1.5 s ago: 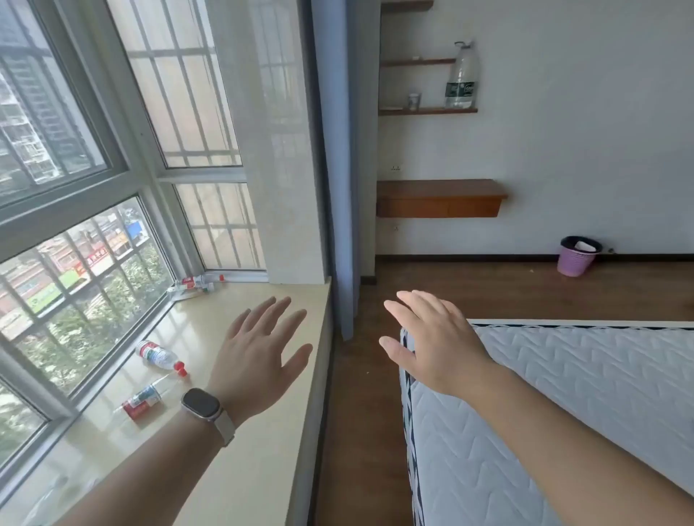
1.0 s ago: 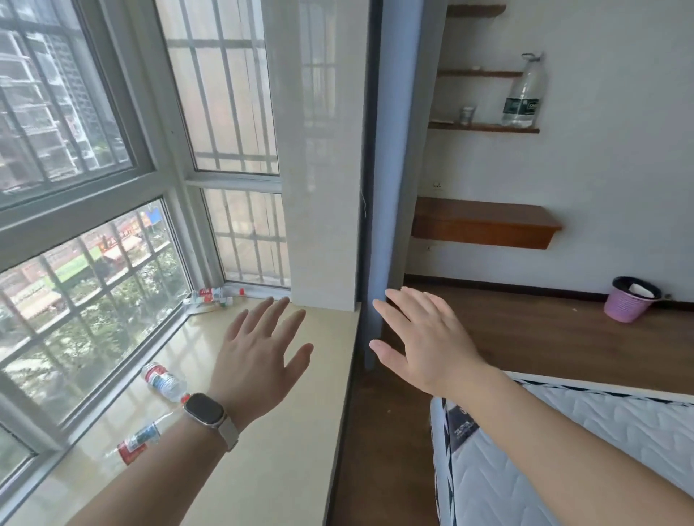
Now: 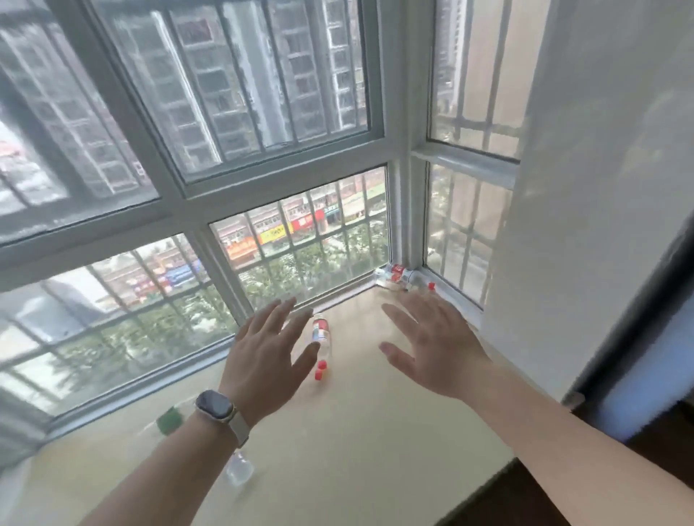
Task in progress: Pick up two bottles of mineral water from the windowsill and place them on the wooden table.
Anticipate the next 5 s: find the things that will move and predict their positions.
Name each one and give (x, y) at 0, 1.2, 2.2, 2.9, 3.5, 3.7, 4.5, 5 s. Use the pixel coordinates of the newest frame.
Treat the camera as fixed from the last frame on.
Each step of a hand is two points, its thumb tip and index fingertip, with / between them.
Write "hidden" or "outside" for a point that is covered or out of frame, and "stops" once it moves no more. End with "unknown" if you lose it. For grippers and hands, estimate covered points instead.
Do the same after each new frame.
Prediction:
green-label water bottle with white cap: (171, 420) (171, 420) (171, 420) (179, 416) (178, 414) (169, 405) (196, 375) (259, 389)
green-label water bottle with white cap: (234, 460) (234, 460) (234, 460) (237, 452) (229, 428) (228, 411) (280, 373) (355, 396)
left hand: (312, 346)/(304, 319) (147, 440)/(144, 425) (176, 423)/(172, 411) (186, 421)/(175, 406) (185, 415)/(168, 409) (179, 405)/(164, 400) (209, 379)/(198, 368) (271, 397)/(262, 375)
right hand: (386, 343)/(392, 314) (232, 400)/(242, 377) (215, 419)/(223, 405) (215, 459)/(233, 441) (210, 435)/(221, 420) (211, 420)/(220, 403) (260, 386)/(271, 366) (328, 405)/(346, 387)

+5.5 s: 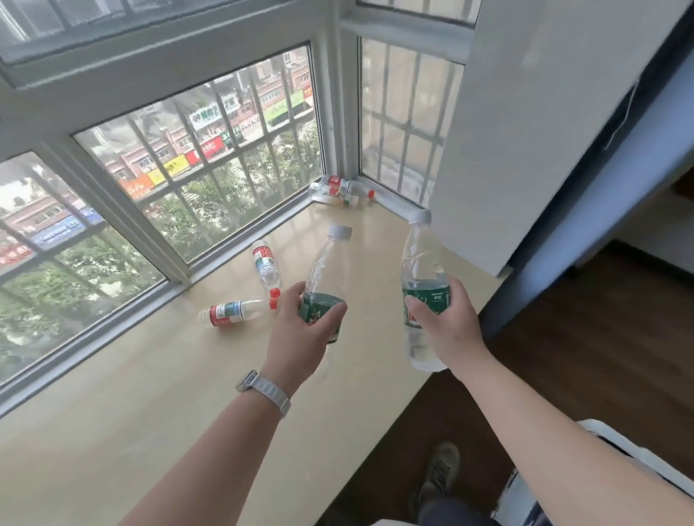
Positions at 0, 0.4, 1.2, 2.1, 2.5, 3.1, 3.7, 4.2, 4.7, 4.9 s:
green-label water bottle with white cap: (324, 299) (426, 254) (586, 231) outside outside outside outside outside outside outside
green-label water bottle with white cap: (426, 293) (523, 252) (688, 250) outside outside outside outside outside outside outside
left hand: (343, 304)/(314, 282) (445, 258)/(418, 241) (603, 239)/(575, 221) outside outside outside outside outside outside outside
right hand: (409, 300)/(424, 280) (500, 259)/(515, 243) (656, 253)/(684, 245) outside outside outside outside outside outside outside

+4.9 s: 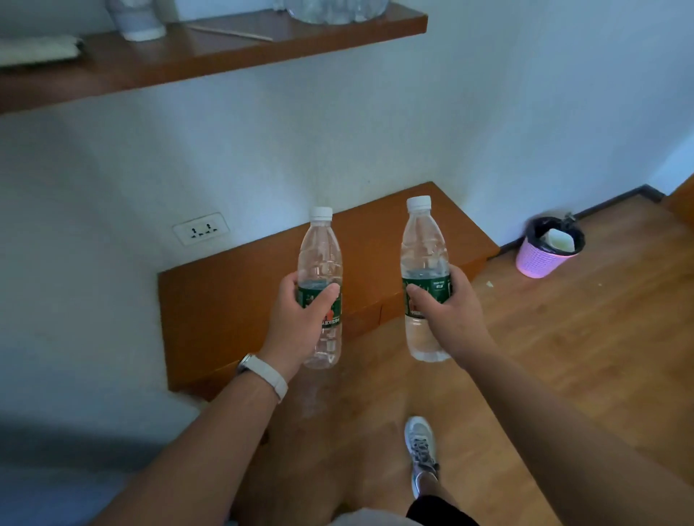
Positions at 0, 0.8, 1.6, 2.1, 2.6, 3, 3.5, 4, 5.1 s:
green-label water bottle with white cap: (320, 290) (372, 200) (333, 176) (335, 168) (333, 181) (329, 183) (327, 189) stops
green-label water bottle with white cap: (425, 282) (441, 189) (388, 163) (379, 162) (372, 170) (366, 175) (366, 180) stops
left hand: (333, 282)/(315, 272) (383, 191)/(360, 191) (343, 172)/(327, 172) (346, 170)/(332, 162) (345, 186)/(327, 181) (344, 192)/(324, 184) (342, 196)/(322, 190) (338, 197)/(314, 189) (367, 181)/(344, 175)
right hand: (411, 286)/(425, 268) (431, 190)/(435, 177) (380, 168)/(387, 159) (370, 171)/(380, 161) (367, 182)/(377, 168) (363, 185)/(370, 170) (360, 191)/(369, 175) (372, 182)/(375, 171) (394, 163)/(383, 159)

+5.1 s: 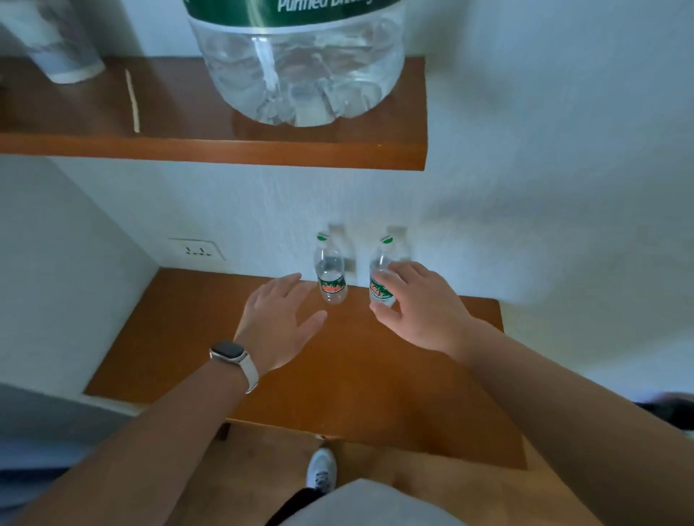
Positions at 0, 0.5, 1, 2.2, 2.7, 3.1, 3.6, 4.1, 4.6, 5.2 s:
left hand: (324, 308)/(313, 279) (246, 389)/(228, 355) outside unknown
right hand: (373, 301)/(378, 278) (294, 350)/(282, 319) (132, 496)/(123, 455) unknown

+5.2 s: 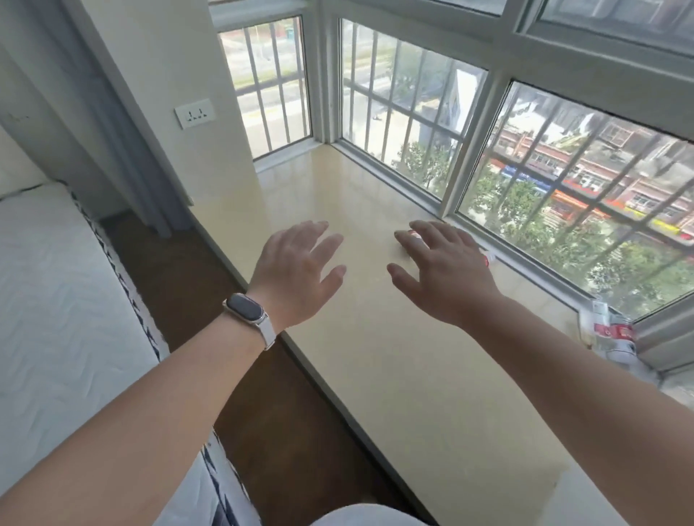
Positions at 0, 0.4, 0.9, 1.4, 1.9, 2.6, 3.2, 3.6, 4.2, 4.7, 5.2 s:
red-label water bottle with red cap: (416, 251) (416, 251) (416, 251) (416, 251) (416, 251) (416, 251) (415, 252) (405, 249) (401, 242) (406, 218) (428, 187)
red-label water bottle with red cap: (487, 258) (487, 258) (487, 258) (487, 258) (487, 258) (487, 258) (463, 266) (460, 269) (461, 272) (466, 260) (481, 237)
left hand: (337, 269)/(331, 245) (359, 221)/(356, 202) (342, 178)/(350, 170) (367, 170)/(378, 166) (417, 204)/(428, 198) (424, 248)/(432, 242) (404, 255)/(421, 251) (399, 253)/(413, 247) (398, 252)/(407, 238) (406, 231)/(410, 219) (425, 205)/(433, 183)
right hand: (396, 269)/(406, 244) (418, 234)/(429, 215) (386, 190)/(408, 187) (409, 186)/(434, 185) (450, 217)/(467, 220) (459, 271)/(469, 256) (471, 274)/(464, 260) (460, 280)/(466, 268) (450, 279)/(467, 275) (450, 264)/(470, 268) (457, 236)/(486, 247)

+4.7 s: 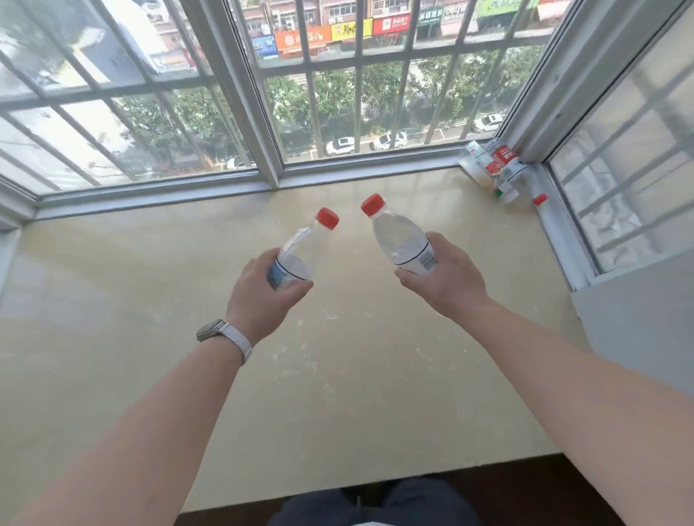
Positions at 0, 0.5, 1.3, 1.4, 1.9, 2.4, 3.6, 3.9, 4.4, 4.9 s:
red-label water bottle with red cap: (291, 267) (331, 247) (692, 481) outside outside hidden hidden hidden hidden hidden
red-label water bottle with red cap: (412, 252) (494, 259) outside outside hidden hidden hidden hidden hidden hidden
left hand: (310, 283)/(293, 259) (354, 278)/(322, 228) outside/(667, 428) outside outside unknown
right hand: (399, 271)/(416, 251) (463, 290)/(503, 263) outside outside unknown

